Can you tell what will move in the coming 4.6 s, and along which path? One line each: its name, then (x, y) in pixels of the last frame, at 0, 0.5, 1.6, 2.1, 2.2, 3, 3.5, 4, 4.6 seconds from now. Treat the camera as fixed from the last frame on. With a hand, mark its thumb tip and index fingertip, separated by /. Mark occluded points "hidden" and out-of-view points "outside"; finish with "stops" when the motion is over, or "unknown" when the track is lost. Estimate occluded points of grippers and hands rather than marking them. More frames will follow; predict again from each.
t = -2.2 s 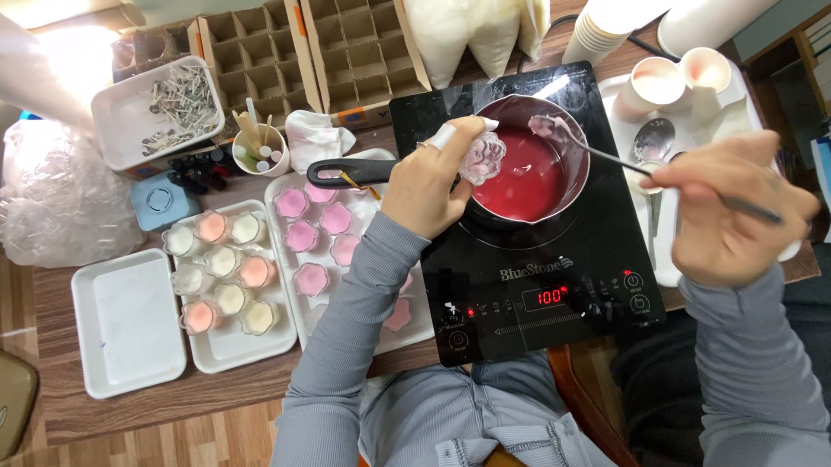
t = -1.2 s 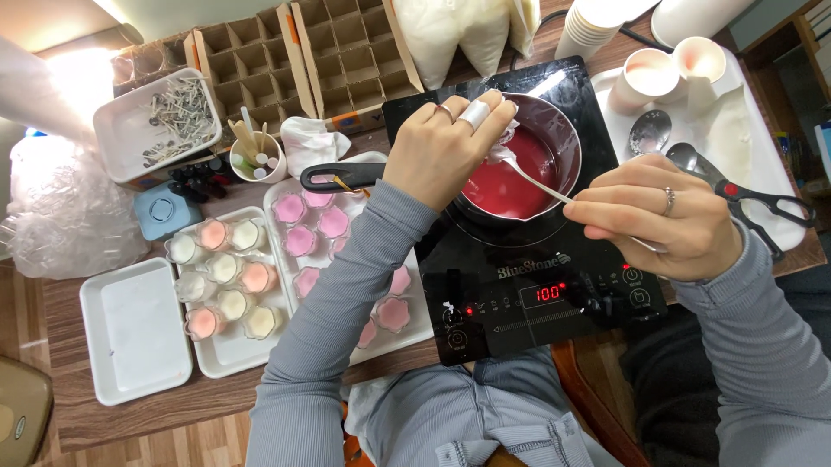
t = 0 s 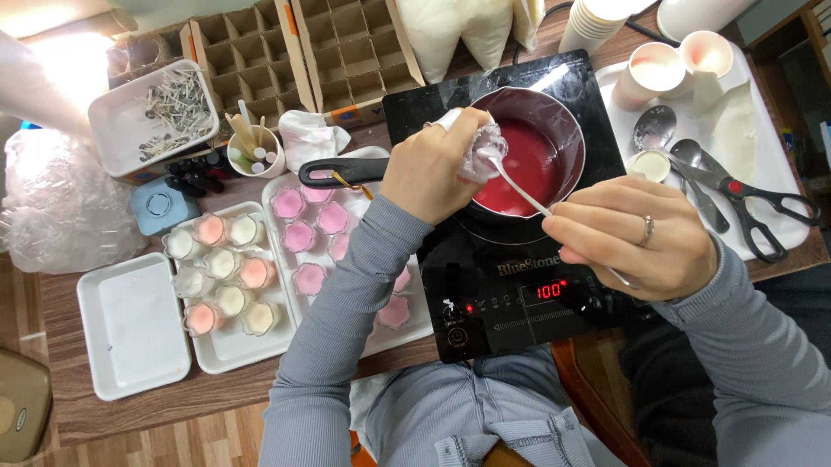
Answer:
long metal spoon: (552, 217) (572, 186) (570, 196) (585, 171) (587, 187) (562, 224) (535, 242) (537, 227) (537, 223)
clear flower-shaped cup with wax residue: (484, 152) (478, 163) (473, 162) (469, 156) (472, 159) (470, 176) (465, 175) (469, 167) (460, 172)
left hand: (483, 172)/(482, 118) (474, 165)/(480, 132) (477, 169)/(477, 129) (504, 174)/(470, 121) (484, 181)/(477, 122) (478, 180)/(482, 141) (486, 181)/(483, 143) (475, 174)/(482, 136) (479, 188)/(479, 149)
right hand: (550, 245)/(553, 220) (588, 185)/(580, 183) (597, 189)/(576, 197) (639, 164)/(601, 170) (626, 182)/(601, 175) (581, 220)/(566, 214) (538, 287)/(530, 248) (542, 269)/(532, 235) (544, 256)/(535, 237)

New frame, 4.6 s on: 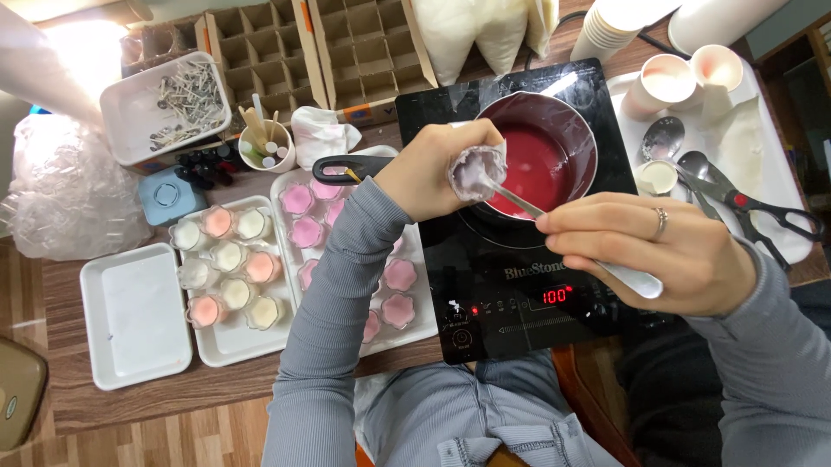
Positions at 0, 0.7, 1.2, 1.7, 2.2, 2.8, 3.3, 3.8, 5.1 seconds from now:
long metal spoon: (556, 224) (558, 212) (593, 206) (548, 244) (558, 232) (639, 162) (569, 157) (585, 155) (650, 153)
clear flower-shaped cup with wax residue: (476, 173) (490, 181) (486, 158) (485, 176) (479, 202) (474, 184) (447, 177) (450, 172) (482, 166)
left hand: (495, 189)/(497, 150) (474, 185)/(492, 160) (500, 194)/(493, 135) (495, 217)/(497, 170) (467, 229)/(476, 201) (494, 204)/(482, 166) (481, 213)/(436, 160) (476, 206)/(456, 149) (493, 195)/(487, 131)
right hand: (561, 258)/(553, 239) (560, 257)/(556, 232) (605, 231)/(603, 211) (552, 299)/(555, 266) (551, 253)/(547, 240) (720, 137)/(669, 157) (574, 160)/(567, 157) (596, 157)/(594, 156) (694, 148)/(674, 152)

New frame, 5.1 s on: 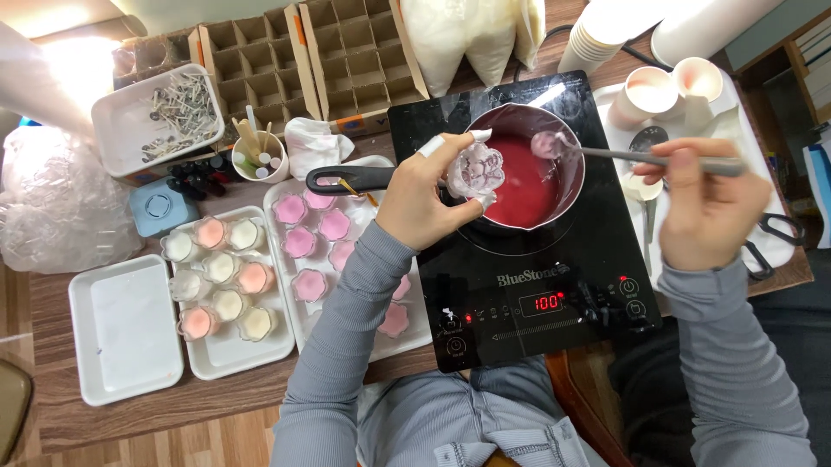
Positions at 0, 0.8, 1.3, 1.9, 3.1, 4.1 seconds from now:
long metal spoon: (636, 156) (573, 232) (576, 241) (572, 224) (580, 228) (584, 263)
clear flower-shaped cup with wax residue: (475, 170) (496, 170) (496, 167) (494, 165) (474, 176) (475, 199)
left hand: (487, 198)/(479, 136) (502, 200)/(494, 136) (502, 199)/(484, 133) (508, 190)/(478, 129) (490, 204)/(494, 148) (486, 226)/(488, 181)
right hand: (678, 150)/(659, 155) (584, 239)/(586, 232) (591, 252)/(597, 246) (597, 218)/(595, 208) (612, 235)/(608, 234) (601, 277)/(599, 268)

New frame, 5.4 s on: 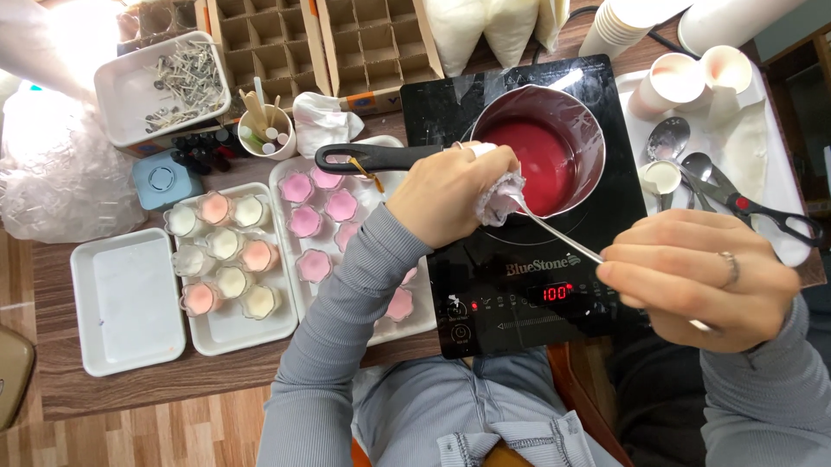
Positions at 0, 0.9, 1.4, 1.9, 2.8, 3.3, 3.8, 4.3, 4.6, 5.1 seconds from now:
long metal spoon: (595, 258) (610, 176) (636, 142) (603, 159) (565, 204) (574, 131) (564, 205) (556, 130) (543, 179) (571, 137)
clear flower-shaped cup with wax residue: (499, 197) (491, 178) (458, 169) (460, 161) (450, 154) (444, 150) (442, 149) (447, 150) (454, 150) (476, 166)
left hand: (492, 196)/(506, 167) (487, 178)/(491, 145) (493, 187)/(440, 145) (506, 193)/(446, 146) (492, 179)/(440, 140) (486, 175)/(437, 135) (484, 175)/(436, 136) (485, 175)/(435, 128) (484, 180)/(443, 122) (473, 194)/(473, 132)
right hand: (616, 280)/(612, 262) (666, 161)/(634, 176) (676, 130)/(657, 133) (611, 150)/(610, 158) (568, 214)/(555, 202) (582, 122)/(575, 117) (575, 207)/(562, 202) (562, 124)/(557, 120) (549, 176)/(538, 172) (567, 132)/(567, 126)

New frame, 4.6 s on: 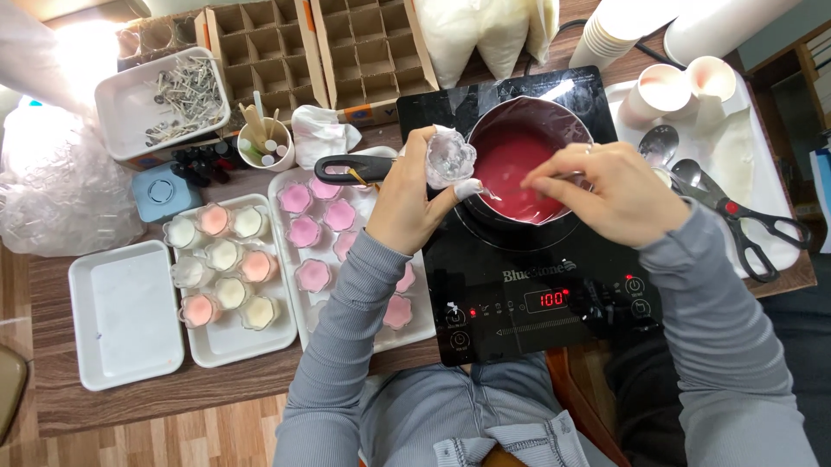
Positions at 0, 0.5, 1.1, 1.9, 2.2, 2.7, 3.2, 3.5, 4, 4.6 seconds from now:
long metal spoon: (536, 185) (561, 145) (562, 195) (630, 187) (584, 198) (609, 204) (598, 197) (592, 191) (617, 193) (572, 186)
clear flower-shaped cup with wax residue: (449, 158) (471, 174) (473, 171) (480, 151) (501, 150) (506, 151) (494, 143) (491, 151) (507, 160) (464, 189)
left hand: (479, 187)/(439, 132) (469, 201)/(468, 141) (460, 194)/(466, 146) (453, 175)/(479, 123) (472, 157)/(506, 120) (489, 147)/(510, 120) (470, 148)/(500, 109) (486, 179)/(488, 118) (522, 191)/(496, 136) (480, 221)/(455, 164)
right hand: (542, 182)/(531, 179) (558, 140)/(558, 134) (572, 187)/(560, 184) (677, 189)/(660, 193) (604, 216)/(607, 208) (635, 222)/(635, 218) (628, 208)/(620, 204) (622, 191)/(611, 189) (691, 198)/(660, 198) (578, 193)/(573, 186)

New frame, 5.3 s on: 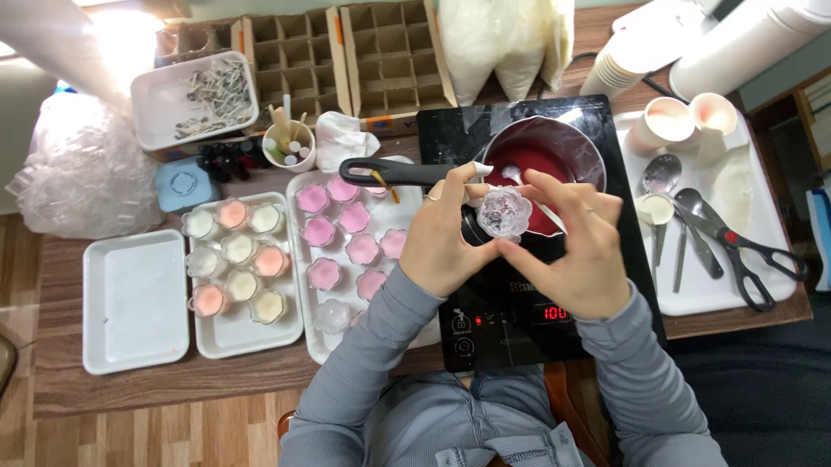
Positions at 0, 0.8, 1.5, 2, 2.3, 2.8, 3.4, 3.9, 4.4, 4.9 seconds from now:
clear flower-shaped cup with wax residue: (504, 213) (399, 226) (387, 208) (384, 212) (383, 214) hidden hidden hidden (384, 199) (384, 199)
flower-shaped cup of pink wax: (312, 197) (312, 197) (312, 197) (312, 197) (312, 197) (312, 197) (311, 205) (294, 215) (379, 233) (478, 221)
left hand: (509, 241)/(480, 167) (364, 234)/(352, 189) (344, 212)/(348, 169) (339, 220)/(336, 187) (337, 219)/(328, 188) (308, 243)/(272, 208) (302, 264)/(261, 228) (314, 256)/(258, 223) (388, 257)/(364, 207) (506, 247)/(473, 199)
right hand: (502, 243)/(533, 173) (389, 247)/(398, 202) (378, 224)/(390, 184) (379, 228)/(387, 186) (377, 234)/(391, 198) (314, 231)/(304, 196) (317, 220)/(286, 191) (293, 236)/(269, 186) (365, 270)/(368, 202) (556, 228)/(571, 193)

